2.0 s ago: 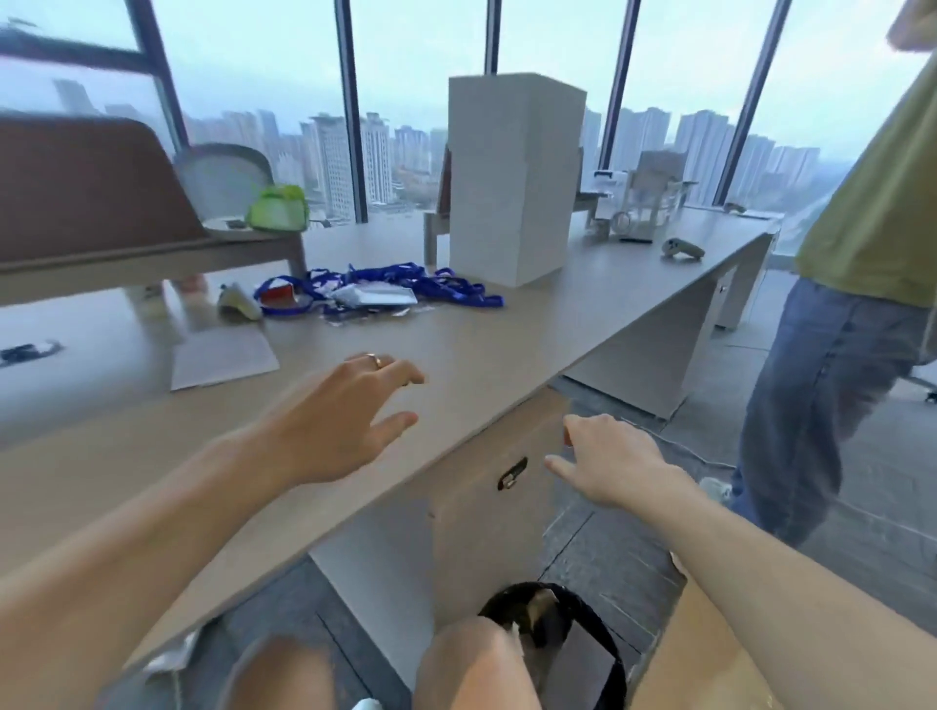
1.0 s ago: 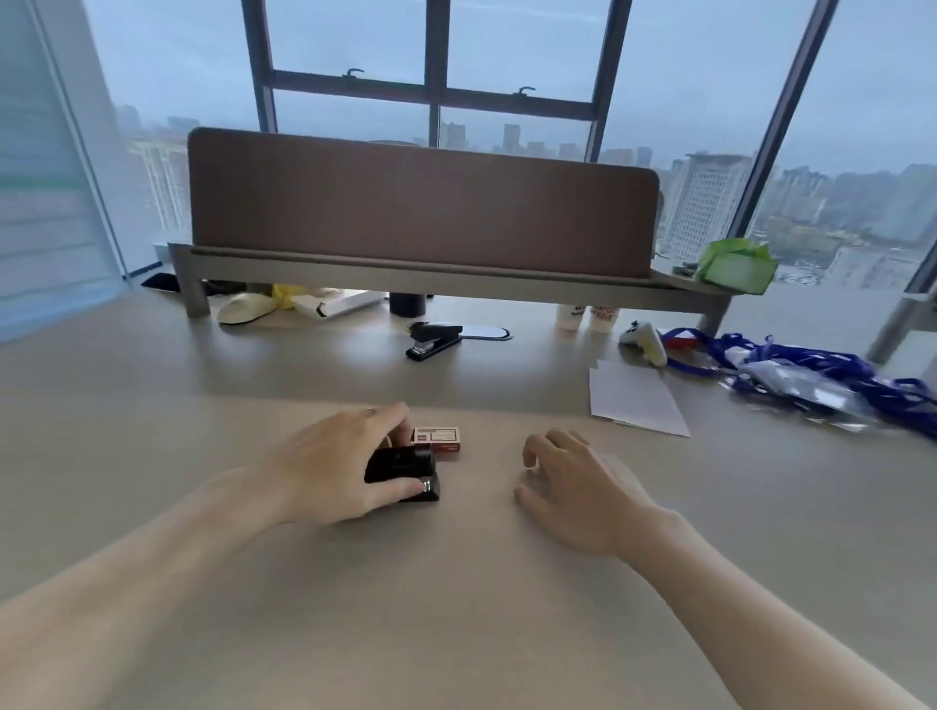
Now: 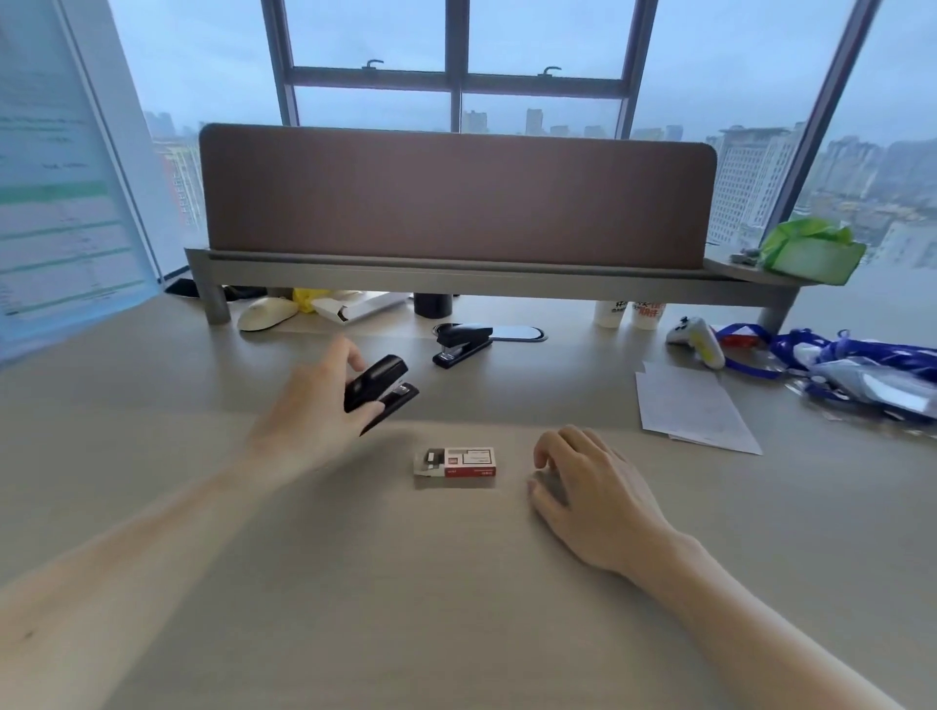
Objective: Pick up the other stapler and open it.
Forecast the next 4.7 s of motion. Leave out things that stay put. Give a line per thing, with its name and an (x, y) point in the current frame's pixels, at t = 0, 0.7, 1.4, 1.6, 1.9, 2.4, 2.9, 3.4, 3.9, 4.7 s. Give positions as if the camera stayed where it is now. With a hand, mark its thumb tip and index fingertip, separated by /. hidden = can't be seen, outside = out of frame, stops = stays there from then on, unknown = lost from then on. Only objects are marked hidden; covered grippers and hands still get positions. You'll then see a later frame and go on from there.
black stapler: (375, 392) (357, 393) (417, 338) (422, 337) stops
black stapler: (461, 345) (461, 345) (461, 345) (461, 345) (461, 345) (470, 340) (427, 368) (419, 544) (422, 559) (447, 509)
left hand: (378, 404)/(357, 372) (346, 412)/(331, 391) (411, 351)/(397, 338) (415, 349)/(402, 336) (420, 316)/(409, 315) (460, 338)/(449, 327) (418, 358)/(401, 340) (410, 537)/(389, 520) (404, 453)/(481, 496) (436, 537)/(437, 514)
right hand: (532, 476)/(538, 468) (523, 444)/(529, 437) (509, 426)/(519, 416) (509, 426)/(520, 415) (511, 426)/(522, 416) (510, 426)/(522, 415) (530, 449)/(537, 439) (548, 534)/(554, 529) (549, 528)/(555, 522) (551, 524)/(557, 524)

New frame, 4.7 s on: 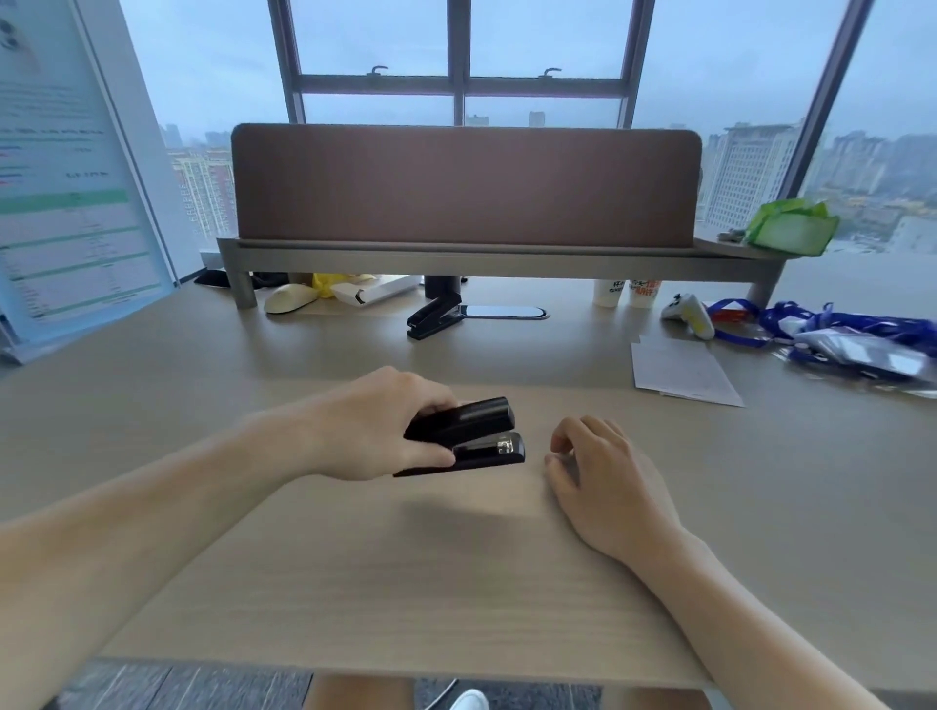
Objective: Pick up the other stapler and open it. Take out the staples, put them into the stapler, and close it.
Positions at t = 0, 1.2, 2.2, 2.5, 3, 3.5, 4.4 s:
black stapler: (463, 436) (477, 466) (429, 478) (436, 481) stops
left hand: (454, 455)/(454, 439) (499, 407)/(496, 406) (289, 422)/(322, 414) (415, 462)/(397, 421) (413, 463)/(405, 432) (435, 393)/(444, 396) (444, 409)/(444, 407)
right hand: (552, 454)/(558, 454) (504, 495)/(507, 436) (509, 496)/(511, 472) (508, 497)/(509, 473) (508, 497)/(509, 470) (492, 410)/(499, 390) (473, 415)/(475, 399)

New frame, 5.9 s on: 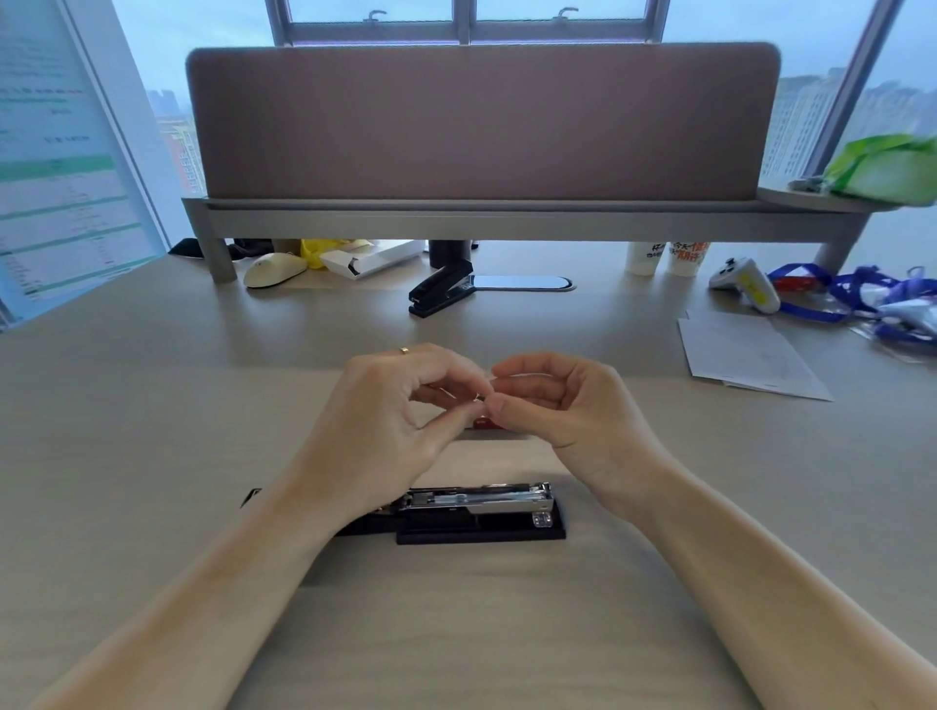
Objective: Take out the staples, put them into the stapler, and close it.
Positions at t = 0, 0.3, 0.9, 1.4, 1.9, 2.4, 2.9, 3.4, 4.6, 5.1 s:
black stapler: (454, 514) (454, 514) (454, 514) (492, 529) (490, 507) (491, 509) (487, 509) (436, 522) (480, 538) (539, 524)
small strip of staples: hidden (484, 392) (513, 472) (520, 489) (519, 494) hidden hidden hidden hidden hidden
left hand: (483, 408)/(494, 395) (477, 408)/(483, 394) (511, 482)/(506, 464) (516, 497)/(515, 483) (520, 506)/(522, 495) (517, 519)/(519, 503) (525, 518)/(530, 495) (371, 532)/(390, 500) (572, 503)/(514, 483) (526, 412)/(515, 440)
right hand: (491, 408)/(495, 379) (492, 399)/(492, 376) (545, 513)/(541, 456) (537, 539)/(537, 494) (537, 533)/(535, 490) (536, 532)/(534, 489) (536, 531)/(534, 488) (532, 527)/(528, 497) (530, 521)/(536, 494) (531, 525)/(535, 429)

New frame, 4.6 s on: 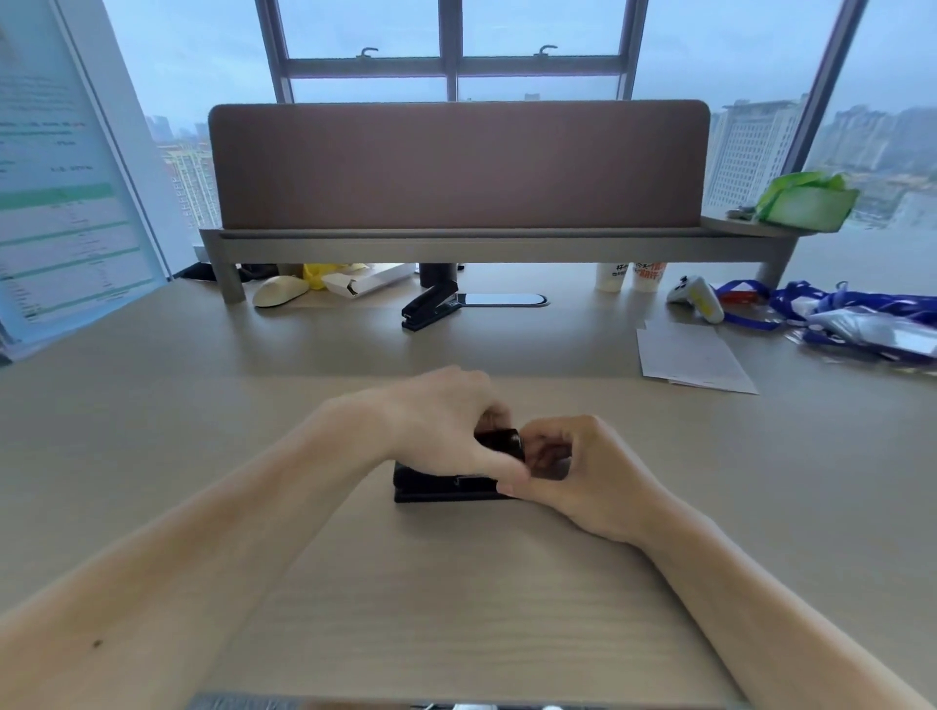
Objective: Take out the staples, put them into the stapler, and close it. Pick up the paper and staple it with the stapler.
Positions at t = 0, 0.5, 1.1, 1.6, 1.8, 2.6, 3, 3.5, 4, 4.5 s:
black stapler: (454, 477) (498, 473) (503, 461) (503, 461) (503, 461) (503, 461) (503, 461) (503, 461) (503, 461) (489, 480)
white sheet of paper: (693, 356) (693, 356) (693, 356) (693, 357) (693, 357) (580, 339) (604, 371) (570, 362) (573, 501) (583, 529)
left hand: (529, 467)/(486, 455) (498, 402)/(491, 428) (630, 361)/(606, 359) (634, 409)/(611, 392) (638, 410)/(613, 391) (547, 340)/(555, 328) (593, 419)/(598, 394) (534, 360)/(541, 374) (484, 401)/(514, 408) (495, 410)/(495, 437)
right hand: (499, 485)/(504, 464) (501, 489)/(504, 414) (598, 458)/(607, 415) (644, 388)/(646, 375) (642, 388)/(651, 360) (662, 338)/(661, 319) (608, 340)/(586, 338) (609, 353)/(580, 372) (582, 445)/(575, 433) (587, 470)/(574, 467)

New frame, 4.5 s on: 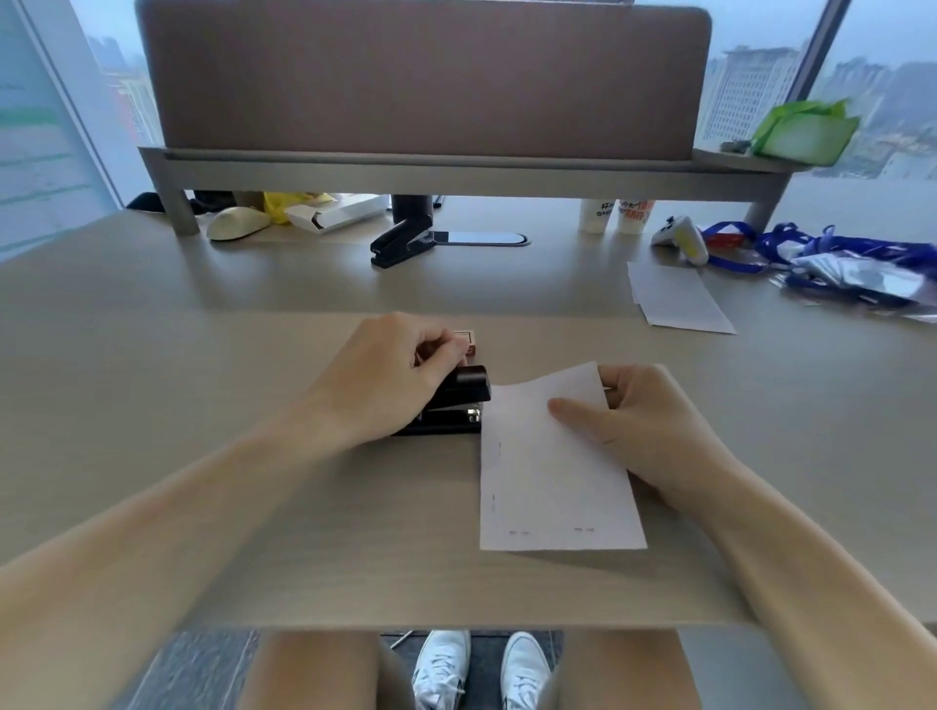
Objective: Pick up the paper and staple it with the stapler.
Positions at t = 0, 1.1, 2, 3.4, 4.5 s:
black stapler: (447, 403) (448, 416) (448, 418) (451, 423) (453, 396)
left hand: (463, 340)/(463, 369) (510, 318)/(510, 322) (511, 322)/(509, 327) (524, 332)/(516, 318) (481, 350)/(463, 389)

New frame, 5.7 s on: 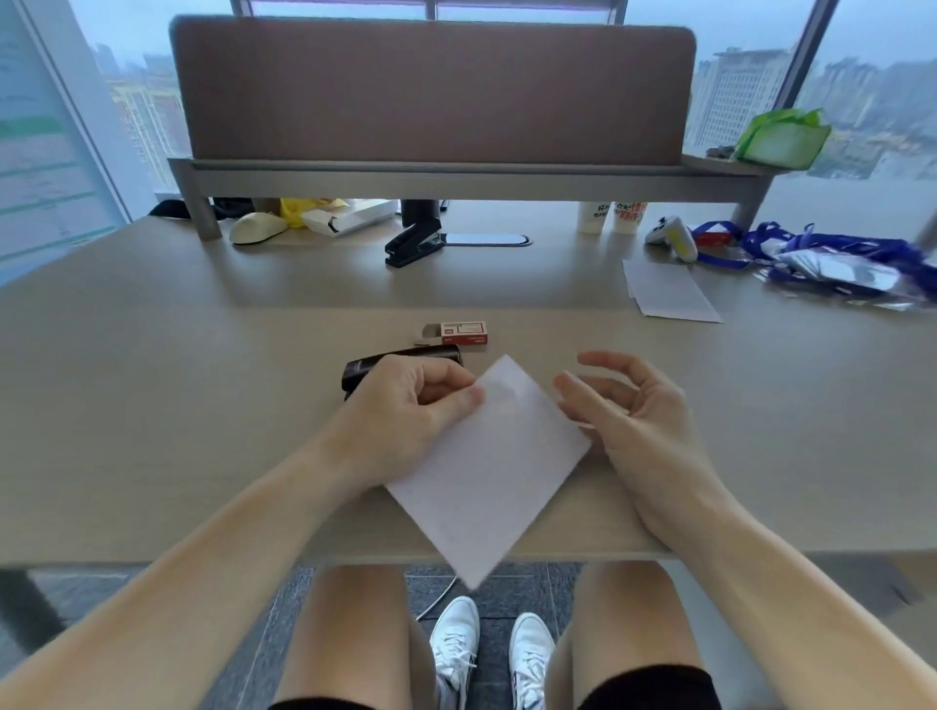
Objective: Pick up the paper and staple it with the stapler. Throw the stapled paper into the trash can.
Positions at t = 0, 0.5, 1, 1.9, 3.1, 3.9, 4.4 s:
white sheet of paper: (489, 466) (475, 497) (472, 469) (487, 467) (491, 467) (544, 376) (928, 387)
left hand: (479, 390)/(486, 407) (482, 416)/(496, 426) (474, 416)/(477, 421) (486, 403)/(478, 412) (498, 403)/(492, 393) (475, 317)/(487, 330) (733, 384)/(730, 359)
right hand: (558, 381)/(573, 362) (510, 432)/(511, 407) (529, 432)/(535, 430) (526, 427)/(538, 427) (519, 424)/(537, 420) (584, 375)/(580, 368) outside

